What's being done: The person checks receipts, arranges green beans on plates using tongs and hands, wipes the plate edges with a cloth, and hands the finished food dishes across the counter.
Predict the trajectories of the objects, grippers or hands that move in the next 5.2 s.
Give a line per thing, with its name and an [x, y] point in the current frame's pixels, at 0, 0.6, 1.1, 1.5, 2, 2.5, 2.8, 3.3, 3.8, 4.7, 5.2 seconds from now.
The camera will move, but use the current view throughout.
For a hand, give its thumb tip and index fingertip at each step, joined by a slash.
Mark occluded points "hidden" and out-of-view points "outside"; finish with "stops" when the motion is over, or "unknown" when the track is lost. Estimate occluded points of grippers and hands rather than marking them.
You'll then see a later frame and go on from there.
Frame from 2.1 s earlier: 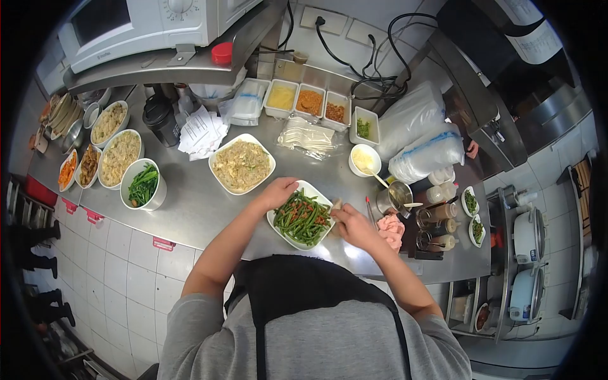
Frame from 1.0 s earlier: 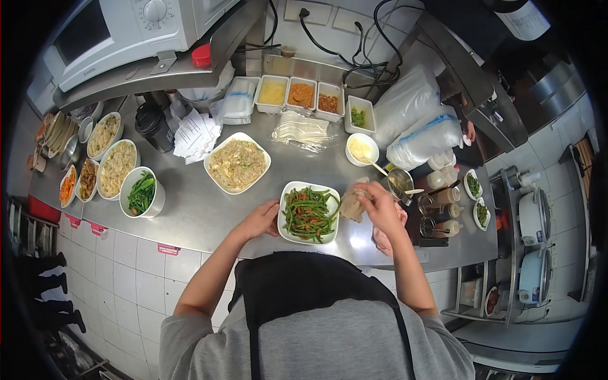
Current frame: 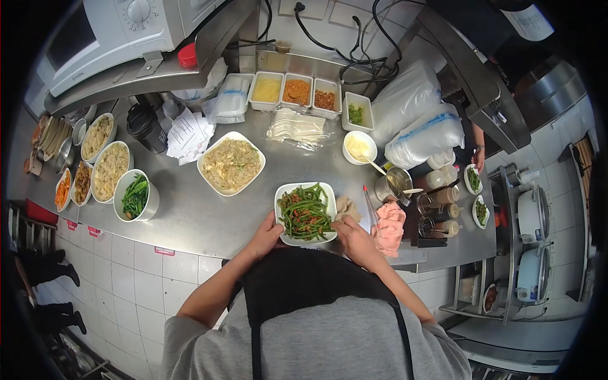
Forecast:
square white plate of green beans: [305, 213] [324, 206] [331, 204] [415, 234] [460, 252] [465, 230] stops
square white plate of fried rice: [231, 163] [231, 163] [231, 163] [231, 163] [231, 163] [231, 163] [231, 163] [231, 163] [234, 182] [470, 250] [475, 240]
left hand: [283, 226]/[287, 208] [288, 220]/[294, 196] [297, 210]/[304, 193] [387, 231]/[386, 216] [369, 216]/[367, 209] [178, 212]/[190, 202] [88, 233]/[93, 231] [119, 166]/[125, 177] [200, 165]/[215, 159] [368, 190]/[384, 209] [365, 188]/[375, 201]
right hand: [340, 232]/[333, 223] [374, 193]/[346, 184] [366, 227]/[353, 210] [436, 255]/[431, 241] [462, 255]/[455, 249] [418, 204]/[413, 202] [409, 213]/[407, 213] [331, 173]/[321, 175] [260, 191]/[257, 185] [471, 278]/[481, 262] [468, 253]/[474, 253]

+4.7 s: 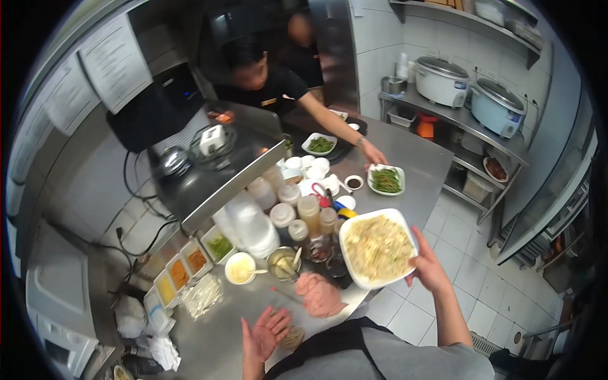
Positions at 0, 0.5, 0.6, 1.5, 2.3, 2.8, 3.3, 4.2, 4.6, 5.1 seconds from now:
square white plate of fried rice: [378, 248] [408, 192] [400, 189] [379, 166] [379, 166] hidden hidden hidden hidden hidden
right hand: [411, 263]/[412, 229] [417, 207]/[423, 198] [406, 203]/[413, 195] [390, 207]/[386, 207] unknown

